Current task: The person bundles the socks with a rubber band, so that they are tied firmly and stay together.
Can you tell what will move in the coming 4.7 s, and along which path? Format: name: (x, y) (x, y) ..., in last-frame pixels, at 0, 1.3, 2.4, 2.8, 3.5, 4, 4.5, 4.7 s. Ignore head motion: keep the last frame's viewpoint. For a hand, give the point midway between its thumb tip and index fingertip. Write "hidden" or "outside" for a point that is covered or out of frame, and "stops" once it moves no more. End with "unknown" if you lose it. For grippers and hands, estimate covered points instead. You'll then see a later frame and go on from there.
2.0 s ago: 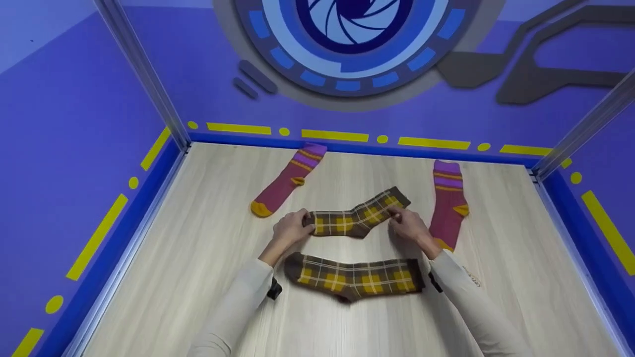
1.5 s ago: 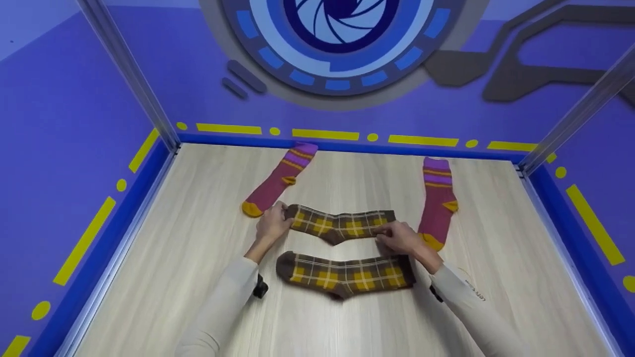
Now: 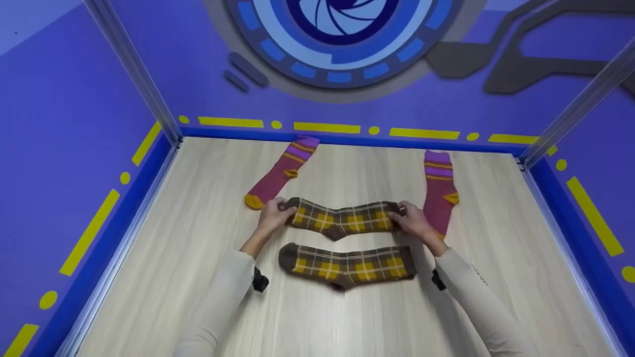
brown and yellow plaid sock: (341, 220) (351, 230) (347, 269) stops
left hand: (297, 212) (299, 218) (298, 247) (294, 253) (292, 249) (295, 256) stops
right hand: (395, 217) (417, 227) (415, 263) (411, 260) (414, 257) (407, 264) stops

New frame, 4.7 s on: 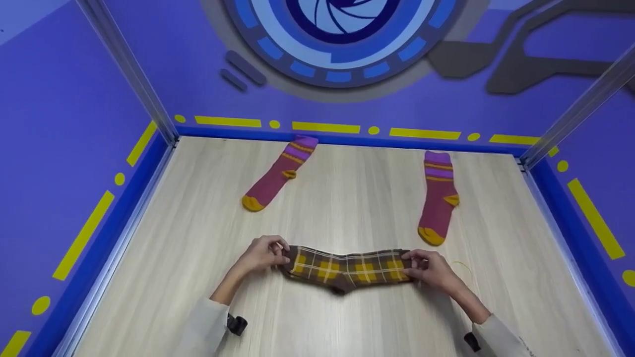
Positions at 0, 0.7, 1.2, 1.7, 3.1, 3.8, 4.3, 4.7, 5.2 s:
maroon sock with purple striped cuff: (281, 174) (281, 173) (281, 180) (273, 213) (260, 214) (298, 215) (329, 222) (333, 222) (334, 221)
left hand: (292, 259) (264, 207) (264, 217) (248, 249) (225, 241) (259, 224) (287, 225) (282, 217) (283, 219)
right hand: (406, 268) (406, 268) (406, 268) (407, 266) (315, 207) (358, 217) (391, 230) (394, 233) (393, 226)

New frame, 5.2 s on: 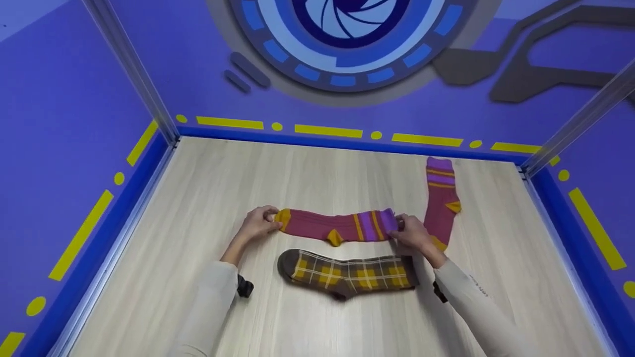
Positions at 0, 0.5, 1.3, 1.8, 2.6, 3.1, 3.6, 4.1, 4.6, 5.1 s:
maroon sock with purple striped cuff: (335, 226) (336, 230) (342, 232) (356, 239) (372, 271) (355, 283) (355, 278) (349, 276) (343, 272) (354, 281)
left hand: (284, 223) (287, 225) (286, 216) (292, 212) (294, 240) (291, 260) (289, 260) (290, 263) (285, 257) (309, 232)
right hand: (395, 232) (391, 234) (404, 228) (421, 226) (427, 258) (418, 275) (418, 272) (415, 273) (413, 267) (452, 251)

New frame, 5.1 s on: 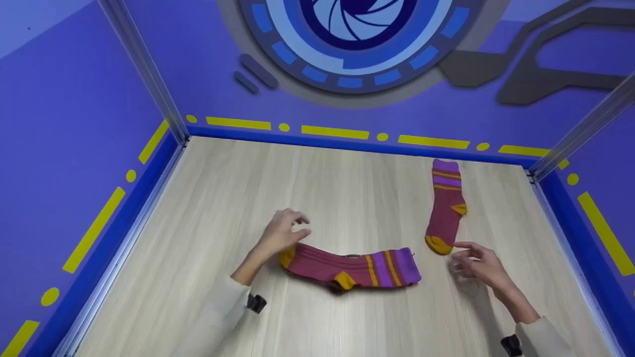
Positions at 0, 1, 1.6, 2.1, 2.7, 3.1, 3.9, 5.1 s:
maroon sock with purple striped cuff: (447, 206) (448, 206) (448, 213) (407, 216) (372, 218) (356, 222) stops
left hand: (314, 231) (441, 239) (413, 231) (364, 218) (330, 214) (311, 212) (307, 216) (305, 208)
right hand: (457, 253) (463, 220) (461, 230) (441, 232) (429, 220) (417, 225) (414, 235) (422, 229)

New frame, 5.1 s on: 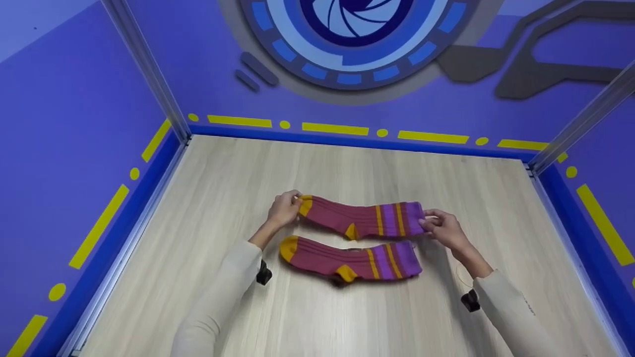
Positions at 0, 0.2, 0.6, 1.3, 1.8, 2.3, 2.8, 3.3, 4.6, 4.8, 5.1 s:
maroon sock with purple striped cuff: (355, 220) (355, 219) (356, 220) (353, 238) (350, 255) (350, 260) (348, 264) (347, 260) (345, 250) (346, 244) (345, 245)
left hand: (307, 203) (307, 203) (305, 202) (300, 216) (293, 233) (291, 240) (290, 245) (289, 245) (295, 237) stops
right hand: (423, 222) (426, 221) (428, 222) (428, 241) (423, 259) (426, 261) (424, 264) (417, 261) (409, 254) (408, 247) (403, 245)

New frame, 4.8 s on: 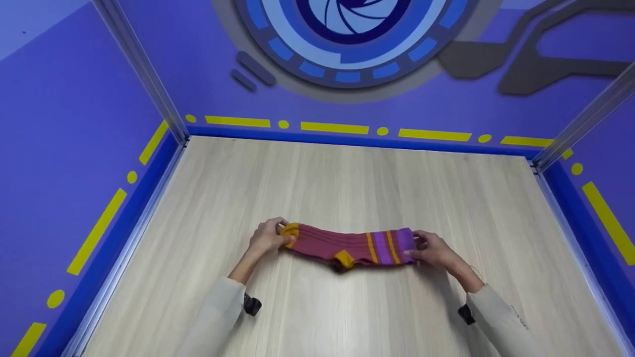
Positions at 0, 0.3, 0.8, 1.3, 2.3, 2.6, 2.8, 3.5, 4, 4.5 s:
left hand: (297, 237) (296, 237) (297, 237) (297, 231) (376, 252) (377, 252) (383, 252) (377, 237) (378, 240) (379, 243)
right hand: (410, 248) (404, 247) (400, 248) (401, 237) (382, 246) (398, 244) (400, 246) (456, 247) (474, 271) (477, 274)

